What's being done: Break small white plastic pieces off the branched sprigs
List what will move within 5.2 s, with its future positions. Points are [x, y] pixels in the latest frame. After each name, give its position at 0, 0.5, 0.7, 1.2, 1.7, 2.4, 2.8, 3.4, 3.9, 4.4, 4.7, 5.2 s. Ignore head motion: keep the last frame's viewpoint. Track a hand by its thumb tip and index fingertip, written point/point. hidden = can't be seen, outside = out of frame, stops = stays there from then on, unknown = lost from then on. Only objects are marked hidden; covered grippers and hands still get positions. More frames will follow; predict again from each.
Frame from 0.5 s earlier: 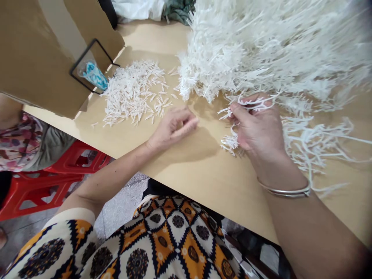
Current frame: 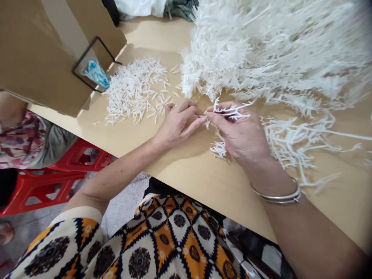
bunch of white branched plastic stems: [230, 112] [242, 106] [243, 107] [228, 114] [252, 102] hidden hidden hidden hidden hidden hidden hidden
small white branched plastic sprig: hidden hidden hidden hidden hidden [213, 132] [221, 133] [221, 133] [221, 133] [232, 132] [230, 119] [215, 160]
left hand: [207, 119]/[202, 119] [210, 129]/[197, 134] [193, 109]/[181, 120] [213, 127]/[200, 127] [216, 142]/[202, 145] [180, 92]/[173, 104] [202, 125]/[199, 124] [200, 123]/[204, 114] [182, 105]/[180, 100] [234, 133]/[235, 132] [226, 101]/[230, 123] [225, 144]/[240, 134]
right hand: [205, 114]/[212, 111] [221, 103]/[233, 106] [226, 101]/[240, 103] [203, 112]/[213, 113] [227, 101]/[244, 102] [224, 117]/[236, 96] [250, 103]/[252, 94] [250, 121]/[229, 121] [249, 129]/[242, 125] [255, 127]/[255, 117] [256, 126]/[251, 119] [255, 130]/[258, 121]

